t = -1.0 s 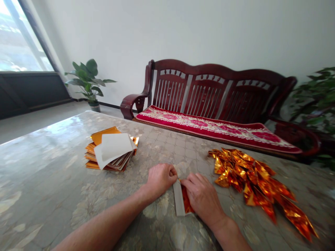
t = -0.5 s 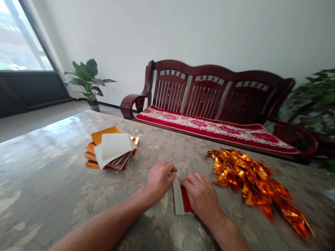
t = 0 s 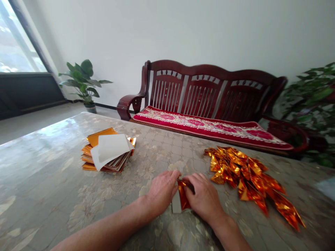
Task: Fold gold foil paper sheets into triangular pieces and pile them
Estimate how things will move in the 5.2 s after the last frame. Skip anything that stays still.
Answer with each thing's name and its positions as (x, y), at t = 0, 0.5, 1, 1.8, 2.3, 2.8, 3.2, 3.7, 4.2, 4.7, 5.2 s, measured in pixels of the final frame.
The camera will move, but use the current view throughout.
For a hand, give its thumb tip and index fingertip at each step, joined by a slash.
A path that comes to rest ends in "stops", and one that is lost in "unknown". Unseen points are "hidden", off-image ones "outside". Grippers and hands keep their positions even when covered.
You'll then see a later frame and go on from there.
gold foil paper sheet: (181, 197) (181, 197) (180, 196) (181, 196) (181, 196) (181, 198) (177, 195) (178, 187) (176, 186) (172, 186) (176, 185)
left hand: (176, 185)/(180, 180) (177, 186)/(179, 180) (173, 179)/(178, 177) (176, 178)/(177, 179) (176, 177)/(176, 179) (179, 191)/(178, 192) (174, 188)/(177, 187) (176, 198)/(177, 198) (173, 190)/(171, 191) (169, 210)/(179, 196) (173, 193)/(181, 200)
right hand: (188, 184)/(183, 183) (189, 185)/(188, 187) (189, 185)/(185, 188) (189, 184)/(185, 189) (187, 184)/(184, 190) (187, 188)/(186, 196) (189, 191)/(183, 197) (189, 191)/(178, 193) (187, 190)/(179, 194) (185, 192)/(178, 195) (186, 186)/(178, 186)

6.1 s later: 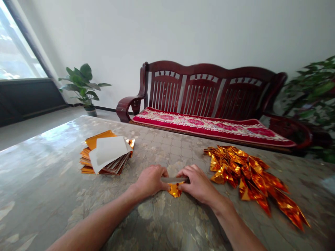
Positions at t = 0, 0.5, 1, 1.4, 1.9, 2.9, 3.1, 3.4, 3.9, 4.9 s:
gold foil paper sheet: (174, 188) (175, 190) (175, 188) (177, 187) (178, 188) (176, 188) (176, 188) (177, 189) (177, 181) (163, 182)
left hand: (168, 188)/(166, 181) (168, 185)/(167, 185) (170, 182)/(167, 184) (172, 187)/(170, 188) (172, 188)/(170, 189) (167, 199)/(173, 193) (173, 193)/(170, 196) (174, 189)/(170, 186) (171, 182)/(170, 182) (171, 174)/(177, 164)
right hand: (181, 185)/(178, 179) (182, 186)/(180, 182) (181, 182)/(176, 181) (181, 180)/(176, 180) (181, 181)/(178, 182) (182, 185)/(183, 189) (182, 183)/(184, 185) (183, 183)/(185, 183) (185, 183)/(183, 180) (181, 187)/(180, 172)

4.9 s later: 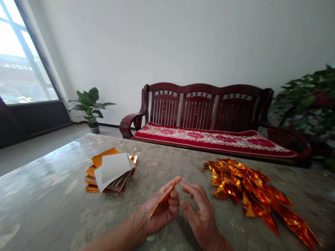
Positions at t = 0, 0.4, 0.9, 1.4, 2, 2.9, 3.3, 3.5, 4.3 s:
gold foil paper sheet: (165, 197) (166, 206) (169, 206) (181, 189) (179, 189) (181, 190) (178, 192) (179, 204) (180, 207)
left hand: (172, 189)/(178, 179) (177, 194)/(178, 199) (178, 193)/(184, 191) (171, 184)/(173, 181) (172, 188)/(171, 183) (183, 205)/(185, 185) (179, 195)/(184, 198) (178, 193)/(180, 204) (178, 192)/(178, 205)
right hand: (182, 202)/(181, 187) (182, 195)/(178, 192) (182, 193)/(182, 202) (193, 185)/(193, 189) (191, 187)/(190, 187) (184, 190)/(184, 196) (182, 189)/(181, 194) (185, 187)/(185, 194) (184, 191)/(181, 184)

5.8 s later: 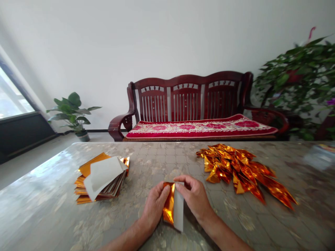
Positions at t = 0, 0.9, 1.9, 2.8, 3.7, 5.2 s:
gold foil paper sheet: (173, 205) (166, 219) (174, 190) (172, 191) (170, 189) (172, 192)
left hand: (171, 185)/(172, 194) (174, 211)/(178, 189) (158, 198)/(170, 199) (159, 213)/(169, 206) (153, 212)/(169, 202) (152, 216)/(167, 204)
right hand: (176, 183)/(174, 181) (176, 197)/(166, 199) (173, 201)/(172, 203) (172, 203)/(170, 206) (169, 198)/(170, 204) (171, 195)/(169, 196)

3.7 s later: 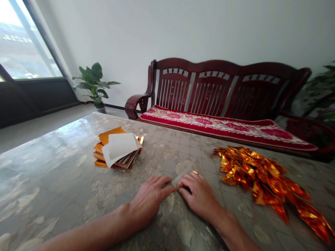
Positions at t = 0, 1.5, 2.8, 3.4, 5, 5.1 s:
left hand: (162, 194)/(179, 190) (160, 197)/(177, 191) (164, 195)/(179, 190) (164, 197)/(179, 190) (173, 198)/(182, 187) (173, 198)/(183, 186)
right hand: (180, 186)/(180, 192) (182, 184)/(179, 184) (183, 185)/(179, 181) (182, 184)/(179, 180) (187, 182)/(185, 176) (187, 182)/(185, 176)

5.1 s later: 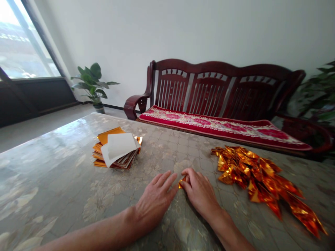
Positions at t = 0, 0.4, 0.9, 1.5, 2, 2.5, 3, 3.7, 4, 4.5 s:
left hand: (171, 196)/(180, 185) (168, 199)/(179, 188) (175, 201)/(180, 196) (180, 199)/(180, 200) (181, 198)/(183, 194) (180, 195)/(184, 192) (176, 185)/(174, 176) (171, 176)/(172, 177) (173, 177)/(172, 180) (172, 188)/(172, 189)
right hand: (185, 181)/(183, 175) (184, 181)/(184, 178) (186, 179)/(192, 177) (194, 173)/(197, 165) (191, 175)/(188, 174) (191, 179)/(184, 178) (190, 182)/(184, 182) (189, 177)/(182, 170) (188, 178)/(182, 177) (188, 178)/(187, 182)

